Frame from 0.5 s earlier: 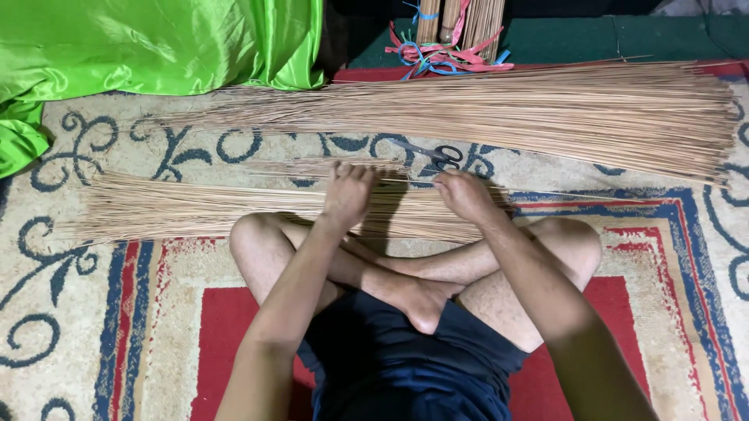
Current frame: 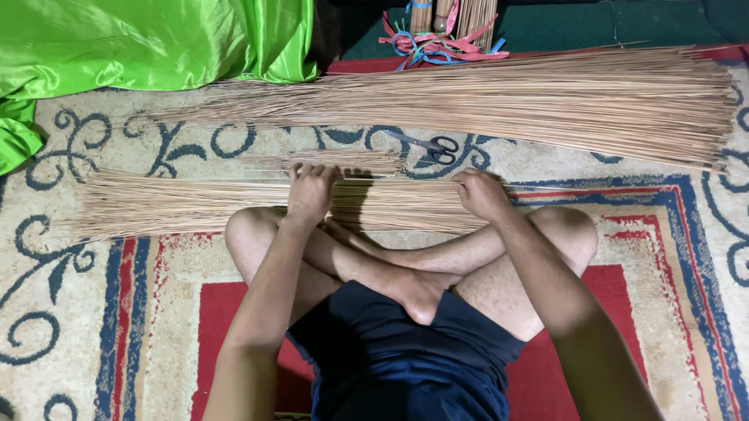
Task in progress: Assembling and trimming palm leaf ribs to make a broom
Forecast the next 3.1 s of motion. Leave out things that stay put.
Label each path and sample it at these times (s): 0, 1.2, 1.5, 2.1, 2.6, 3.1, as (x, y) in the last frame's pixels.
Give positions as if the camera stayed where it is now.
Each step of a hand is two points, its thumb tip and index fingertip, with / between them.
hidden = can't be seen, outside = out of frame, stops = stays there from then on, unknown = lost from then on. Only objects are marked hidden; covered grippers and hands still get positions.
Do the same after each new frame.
left hand: (337, 179)/(336, 180) (364, 185)/(360, 183) (359, 185)/(364, 180) (367, 192)/(366, 191) stops
right hand: (455, 185)/(451, 182) (493, 189)/(489, 182) (494, 188)/(490, 184) (491, 201)/(488, 194) (486, 205)/(480, 203) (484, 202)/(481, 201)

